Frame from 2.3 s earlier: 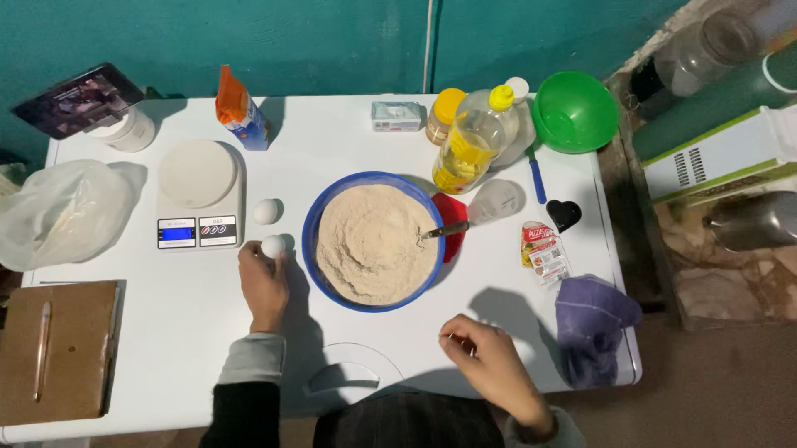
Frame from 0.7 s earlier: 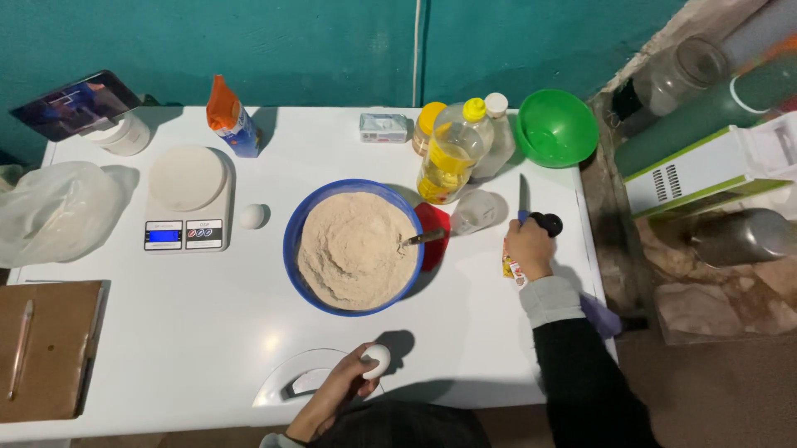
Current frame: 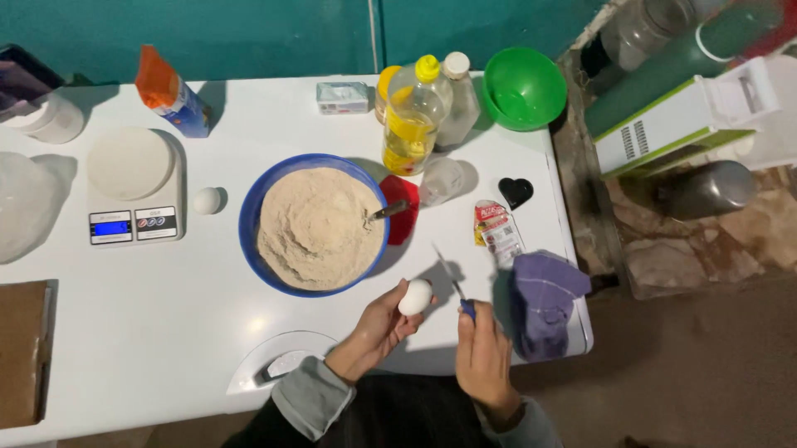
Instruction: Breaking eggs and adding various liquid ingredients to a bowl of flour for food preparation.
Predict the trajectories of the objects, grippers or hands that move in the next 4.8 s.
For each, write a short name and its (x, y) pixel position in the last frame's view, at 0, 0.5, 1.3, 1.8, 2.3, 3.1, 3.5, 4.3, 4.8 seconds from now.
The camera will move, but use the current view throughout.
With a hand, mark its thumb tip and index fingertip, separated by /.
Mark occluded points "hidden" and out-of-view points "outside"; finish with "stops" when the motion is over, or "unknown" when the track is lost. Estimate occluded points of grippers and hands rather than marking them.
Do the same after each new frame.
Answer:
white egg: (415, 297) (430, 289) (426, 298) (402, 282) (310, 201) (309, 185) (308, 181) (301, 169) (298, 172)
blue-handled knife: (458, 290) (450, 310) (451, 254) (427, 243) (311, 147) (322, 130) (307, 125) stops
left hand: (401, 280)/(428, 287) (415, 268)/(446, 278) (418, 276)/(422, 289) (404, 297)/(406, 269) (316, 214)/(306, 184) (311, 191)/(300, 170) (288, 212)/(288, 166) (266, 210)/(279, 176) (264, 217)/(276, 178)
right hand: (468, 313)/(467, 303) (460, 330)/(468, 324) (436, 304)/(439, 288) (412, 292)/(421, 276) (313, 202)/(312, 197) (318, 184)/(331, 169) (320, 195)/(328, 161) (325, 184)/(306, 150) (320, 188)/(305, 152)

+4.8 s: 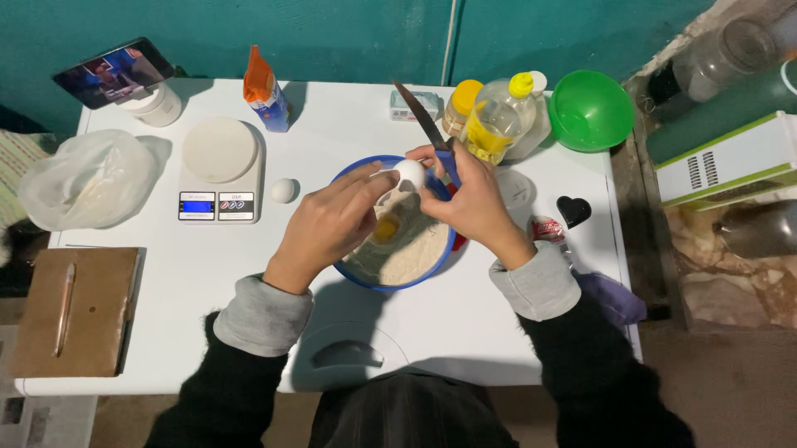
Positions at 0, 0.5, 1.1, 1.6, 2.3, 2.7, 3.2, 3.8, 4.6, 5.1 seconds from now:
white egg: (407, 174) (379, 193) (381, 222) (423, 257) (476, 313) (485, 312) (502, 278) (518, 251) (522, 253) (514, 257)
blue-handled knife: (433, 134) (439, 177) (424, 202) (482, 232) (588, 243) (583, 231) (591, 229) (582, 226) (600, 230) (685, 125)
red and white sachet: (549, 234) (549, 234) (549, 234) (549, 234) (557, 248) (557, 238) (560, 237) (562, 238) (557, 245) (615, 131)
left hand: (367, 213)/(394, 178) (366, 210)/(337, 174) (380, 238)/(361, 202) (431, 274)/(416, 238) (490, 317)/(486, 288) (502, 313)/(497, 283) (524, 278)/(520, 253) (542, 248)/(539, 229) (540, 246)/(542, 229) (535, 248)/(535, 231)
right hand: (421, 192)/(416, 157) (415, 202)/(414, 197) (407, 225)/(409, 227) (446, 274)/(465, 268) (544, 271)/(582, 260) (537, 247)/(582, 244) (551, 247)/(595, 234) (561, 244)/(579, 237) (558, 252)/(581, 246) (620, 128)/(649, 138)

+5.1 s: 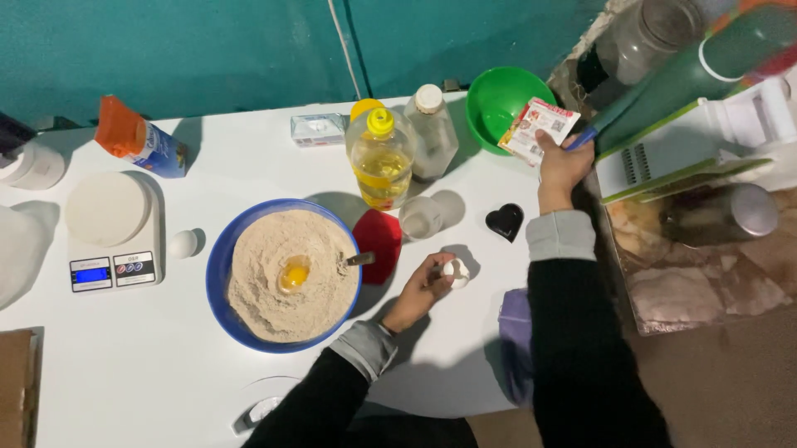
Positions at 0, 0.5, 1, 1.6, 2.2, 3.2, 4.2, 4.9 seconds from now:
white egg: (455, 273) (466, 279) (487, 248) (494, 134) stops
blue-handled knife: (603, 122) (586, 146) (586, 272) (590, 171) (526, 208) (407, 301) (399, 295) (344, 291)
red and white sachet: (538, 131) (520, 138) stops
green plastic bowl: (508, 109) (516, 125) (498, 246) (529, 134) (520, 127) stops
black heart-shaped mold: (504, 221) (504, 221) (504, 221) (504, 221) (504, 222) (520, 197) stops
left hand: (453, 279)/(454, 259) (461, 283)/(464, 260) (485, 263)/(496, 230) (438, 307)/(454, 280) (410, 334)/(422, 314) (195, 338)/(174, 323) (150, 270)/(128, 252) (175, 251)/(163, 233)
right hand: (537, 131)/(568, 139) (536, 154)/(557, 157) (532, 284)/(552, 278) (548, 170)/(566, 170) (488, 235)/(524, 213) (381, 316)/(379, 309) (376, 315)/(372, 313) (321, 313)/(346, 286)

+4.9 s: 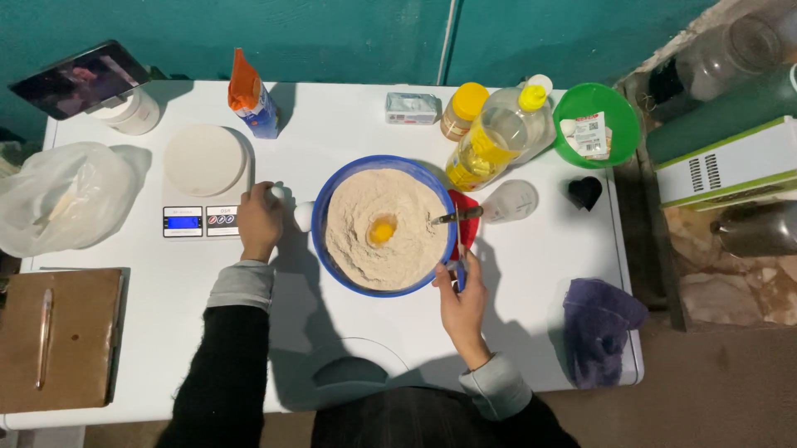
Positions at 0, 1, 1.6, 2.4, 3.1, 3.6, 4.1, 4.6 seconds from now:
white egg: (276, 195) (457, 300) (519, 306) (513, 310) (424, 218) (390, 192) (399, 192) (403, 186)
blue-handled knife: (460, 249) (504, 298) (563, 341) (556, 318) (453, 176) (407, 153) stops
left hand: (279, 202)/(271, 183) (449, 292)/(474, 286) (519, 296)/(547, 299) (514, 300)/(541, 307) (414, 203)/(438, 220) (393, 190)/(403, 191) (398, 189)/(401, 186) (403, 187)/(404, 184)
right hand: (439, 266)/(458, 245) (510, 323)/(512, 324) (571, 363)/(576, 354) (567, 348)/(569, 335) (444, 235)/(444, 205) (403, 200)/(397, 188) (402, 202)/(407, 186) (403, 202)/(415, 177)

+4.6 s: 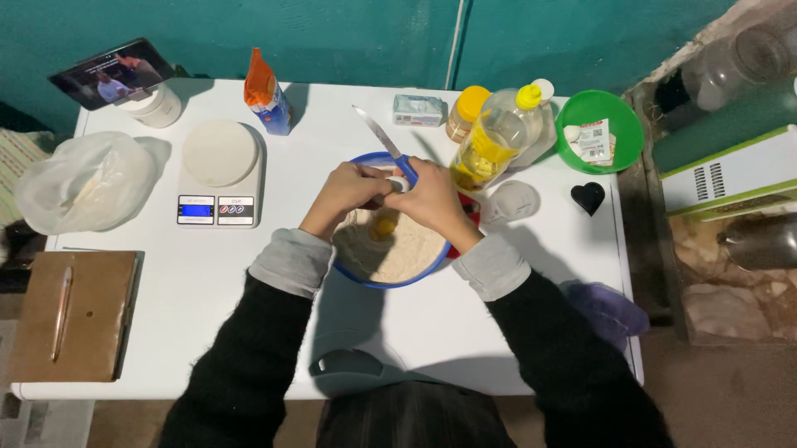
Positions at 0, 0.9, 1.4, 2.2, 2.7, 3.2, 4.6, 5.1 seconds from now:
white egg: (392, 187) (382, 174) (387, 172) (388, 172) (389, 175) (387, 175) (392, 183) (395, 181)
blue-handled knife: (391, 148) (384, 167) (403, 167) (407, 168) (409, 168) (409, 169) (443, 139) (438, 155)
left hand: (389, 185)/(392, 183) (375, 199)/(376, 168) (367, 198)/(383, 176) (370, 198)/(387, 177) (374, 198)/(389, 177) (368, 198)/(387, 177) (374, 196)/(389, 161) (328, 228)/(337, 185)
right hand: (388, 199)/(401, 176) (411, 180)/(394, 162) (421, 173)/(401, 158) (426, 174)/(405, 157) (427, 175)/(408, 159) (427, 175)/(405, 158) (409, 190)/(402, 173) (418, 182)/(410, 177)

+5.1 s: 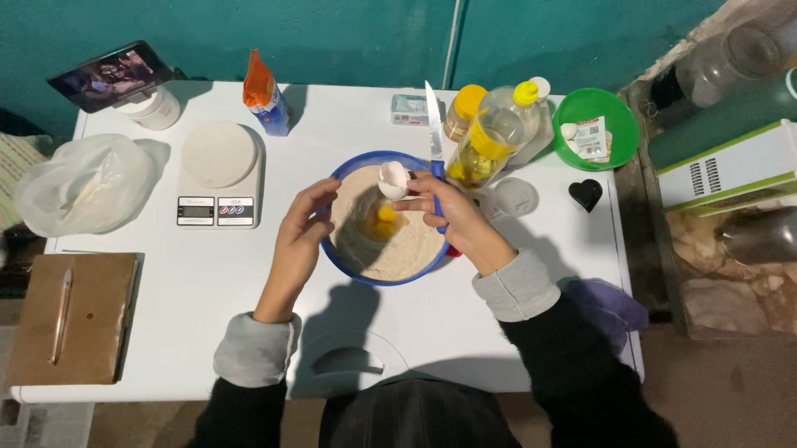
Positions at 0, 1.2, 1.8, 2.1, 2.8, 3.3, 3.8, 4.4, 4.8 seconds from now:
white egg: (394, 180) (580, 151) stops
white egg: hidden hidden hidden hidden (311, 254) (369, 321) (484, 278) (501, 286) (496, 286)
blue-handled knife: (436, 154) (630, 159) (602, 221) (600, 239) (591, 251) (582, 274) (547, 299) (524, 305) (516, 299)
left hand: (328, 228)/(335, 186) (295, 265)/(299, 248) (311, 215)/(311, 178) (327, 218)/(332, 195) (328, 263)/(312, 239) (365, 320)/(366, 304) (468, 267)/(488, 267) (479, 271)/(513, 280) (475, 271)/(507, 279)
right hand: (417, 181)/(408, 177) (608, 145)/(599, 152) (570, 226)/(567, 217) (568, 241)/(564, 233) (558, 256)/(558, 246) (565, 285)/(554, 280) (549, 330)/(544, 321) (528, 335)/(538, 334) (523, 329)/(532, 327)

